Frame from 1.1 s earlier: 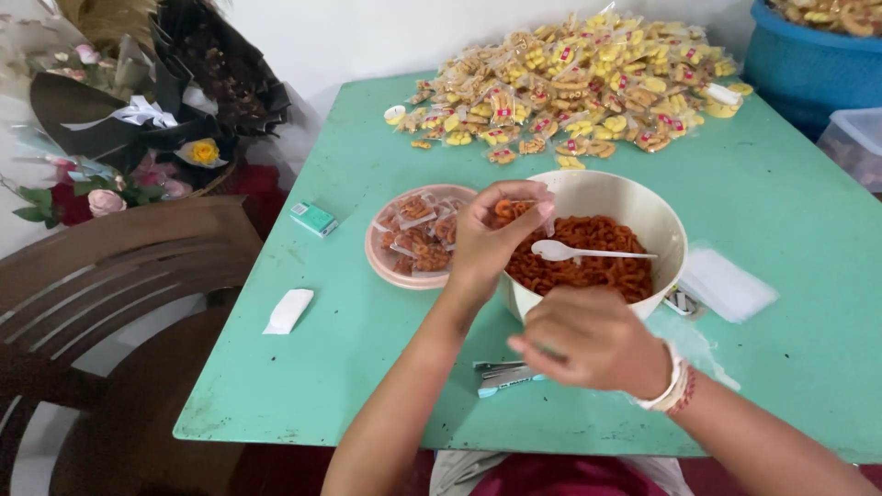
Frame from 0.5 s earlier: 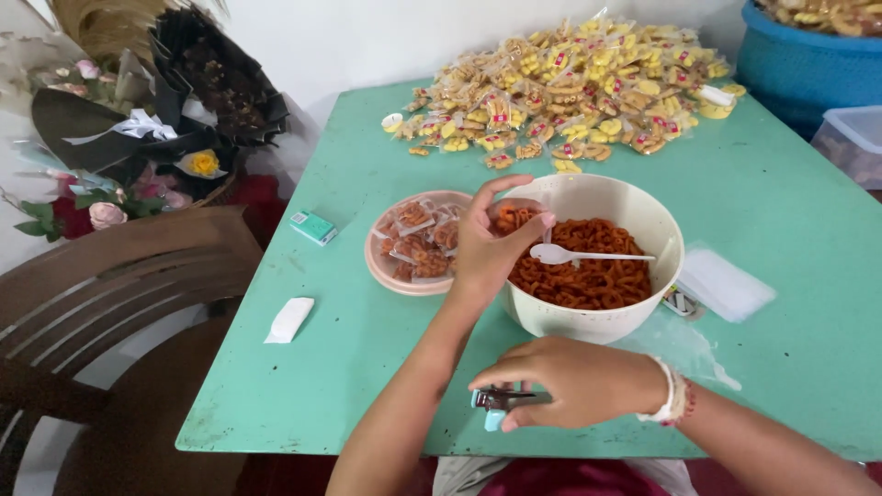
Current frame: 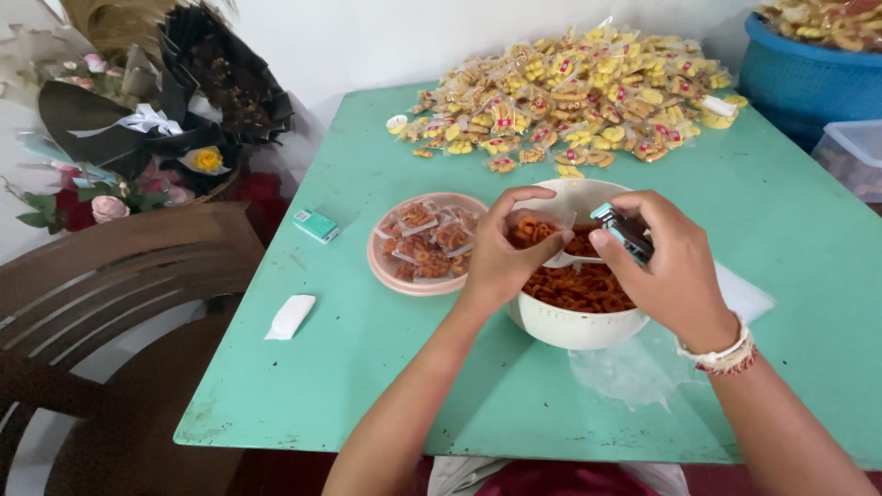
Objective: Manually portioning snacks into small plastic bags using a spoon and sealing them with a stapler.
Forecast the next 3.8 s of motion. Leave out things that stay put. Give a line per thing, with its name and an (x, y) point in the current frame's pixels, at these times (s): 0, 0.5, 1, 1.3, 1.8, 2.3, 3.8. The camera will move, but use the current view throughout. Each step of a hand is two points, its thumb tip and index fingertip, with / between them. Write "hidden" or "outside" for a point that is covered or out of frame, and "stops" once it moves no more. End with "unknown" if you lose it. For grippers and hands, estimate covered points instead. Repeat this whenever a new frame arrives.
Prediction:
small clear bag of orange snacks: (537, 230) (544, 236) (550, 238) (559, 226) (566, 218) (565, 213) (576, 218)
light blue metal stapler: (623, 233) (602, 245) (607, 245) (624, 230) (622, 227) (600, 243) (600, 246)
right hand: (597, 232)/(608, 214) (566, 257)/(587, 223) (572, 249)/(596, 228) (595, 224)/(612, 223) (600, 214)/(610, 221) (575, 252)/(586, 244) (590, 232)/(594, 247)

